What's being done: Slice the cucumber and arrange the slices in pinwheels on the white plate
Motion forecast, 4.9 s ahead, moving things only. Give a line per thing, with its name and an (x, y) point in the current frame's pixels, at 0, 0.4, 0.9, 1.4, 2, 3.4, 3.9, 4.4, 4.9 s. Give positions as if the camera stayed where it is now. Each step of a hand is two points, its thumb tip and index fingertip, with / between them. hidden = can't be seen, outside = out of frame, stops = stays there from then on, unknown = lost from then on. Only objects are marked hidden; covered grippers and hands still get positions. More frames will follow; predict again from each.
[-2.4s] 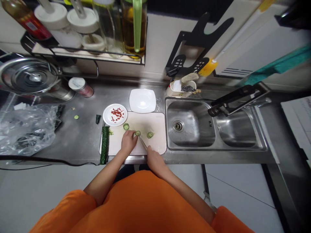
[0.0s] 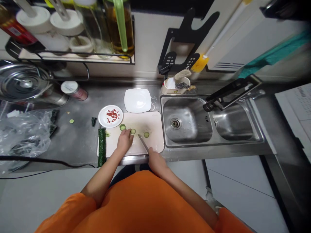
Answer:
small stack of cucumber slices: (133, 131) (134, 132) (135, 132) (134, 132) (135, 132) (147, 133) hidden hidden hidden
stack of round cucumber slices: (146, 135) (146, 135) (146, 135) (146, 135) (146, 135) (147, 135) (136, 132) stops
left hand: (131, 135)/(132, 130) (133, 134)/(133, 130) (133, 134)/(133, 131) (134, 134)/(133, 131) (134, 134)/(134, 132) (146, 134)/(146, 134) (135, 130)/(138, 129) (135, 134)/(135, 131) (135, 134)/(135, 131)
right hand: (154, 157)/(149, 153) (151, 154)/(147, 148) (148, 151)/(145, 146) (148, 151)/(144, 147) (152, 157)/(148, 153) (152, 158)/(148, 154) (156, 155)/(152, 151) (151, 153)/(147, 147) (149, 152)/(145, 147)

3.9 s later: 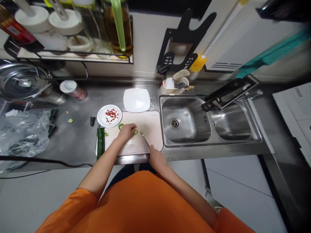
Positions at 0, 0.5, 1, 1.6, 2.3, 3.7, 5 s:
black-handled kitchen knife: (147, 143) (142, 141) (141, 140) (142, 142) (143, 144) (157, 130) (157, 143)
stack of round cucumber slices: (135, 131) (135, 132) (135, 132) (135, 131) (121, 127) stops
left hand: (133, 129)/(136, 129) (133, 134)/(134, 131) (133, 133)/(134, 130) (134, 133)/(134, 130) (119, 127)/(119, 126) (126, 135)/(125, 128) (127, 134)/(126, 129)
right hand: (155, 154)/(151, 150) (149, 152)/(146, 147) (148, 151)/(144, 147) (150, 155)/(146, 150) (152, 157)/(148, 151) (156, 143)/(157, 134) (148, 102)/(149, 102)

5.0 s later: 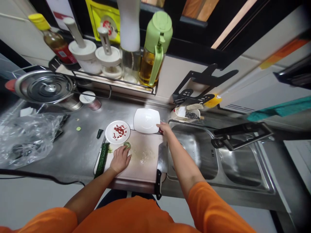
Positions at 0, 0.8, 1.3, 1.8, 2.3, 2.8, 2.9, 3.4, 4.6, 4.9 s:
white square plate: (147, 121) (146, 147) (146, 148) stops
thin cucumber slice: hidden hidden hidden hidden hidden hidden hidden (124, 146) (143, 155) (144, 154)
left hand: (129, 155)/(129, 149) (128, 155)/(128, 148) (127, 154)/(128, 147) (127, 154)/(128, 147) (126, 154)/(126, 146) (124, 150)/(124, 143) (124, 149)/(124, 143) (125, 147)/(124, 146) (144, 154)/(142, 153) (144, 149)/(144, 150)
right hand: (157, 125)/(158, 125) (158, 150)/(160, 151) (157, 153)/(159, 155) (158, 155)/(159, 154) (157, 155)/(159, 152) (141, 158)/(142, 149) (140, 159)/(142, 149) (139, 159)/(142, 150) (146, 155)/(145, 153) (147, 153)/(146, 152)

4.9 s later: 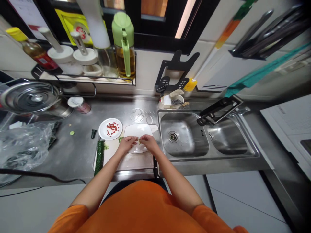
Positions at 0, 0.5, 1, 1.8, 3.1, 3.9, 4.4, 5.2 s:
thin cucumber slice: (138, 142) (137, 133) (138, 128) stops
left hand: (138, 137)/(138, 139) (136, 130)/(136, 129) (135, 126)/(136, 126) (135, 132)/(138, 127) (135, 133)/(139, 127) (121, 143)/(120, 138) stops
right hand: (141, 140)/(140, 141) (139, 134)/(138, 134) (141, 130)/(140, 130) (142, 136)/(139, 132) (141, 136)/(138, 131) (143, 144)/(141, 140) (143, 145)/(141, 141) (141, 145)/(139, 142)

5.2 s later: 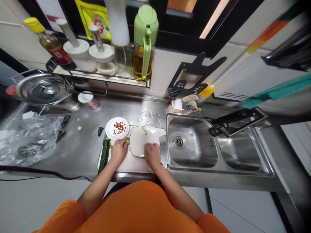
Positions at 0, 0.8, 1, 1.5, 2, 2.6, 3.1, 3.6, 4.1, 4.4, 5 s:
thin cucumber slice: hidden (126, 141) (126, 140) (126, 140) (125, 140) (128, 140) (138, 140) (144, 133) (144, 131) stops
left hand: (126, 143)/(126, 139) (125, 143)/(125, 141) (124, 143)/(125, 141) (124, 143)/(124, 141) (124, 143)/(123, 143) (129, 141)/(127, 139) (138, 137)/(139, 139) (142, 134)/(142, 133) stops
right hand: (146, 149)/(144, 145) (129, 141)/(129, 141) (128, 140)/(128, 140) (128, 141)/(128, 141) (127, 141)/(126, 140) (131, 140)/(130, 140) (142, 139)/(140, 139) (148, 132)/(147, 133) (148, 128)/(146, 129) stops

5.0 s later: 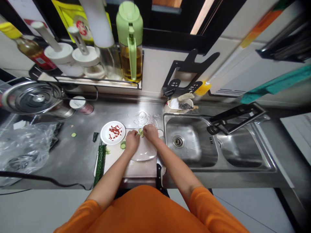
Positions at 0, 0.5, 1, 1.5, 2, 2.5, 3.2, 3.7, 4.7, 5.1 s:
thin cucumber slice: hidden hidden (121, 146) (121, 146) (131, 147) (142, 146) (152, 142) stops
left hand: (137, 135)/(138, 133) (130, 136)/(131, 136) (121, 148)/(121, 146) (121, 147)/(120, 147) (131, 148)/(129, 148) (142, 147)/(140, 146) (150, 146)/(150, 147) (149, 149)/(150, 146) stops
right hand: (145, 130)/(144, 131) (150, 135)/(149, 136) (145, 152)/(144, 154) (144, 153)/(143, 154) (139, 149)/(137, 144) (145, 145)/(145, 144) (154, 140)/(153, 140) (156, 144)/(155, 143) (156, 148)/(154, 141) (156, 148)/(154, 140)

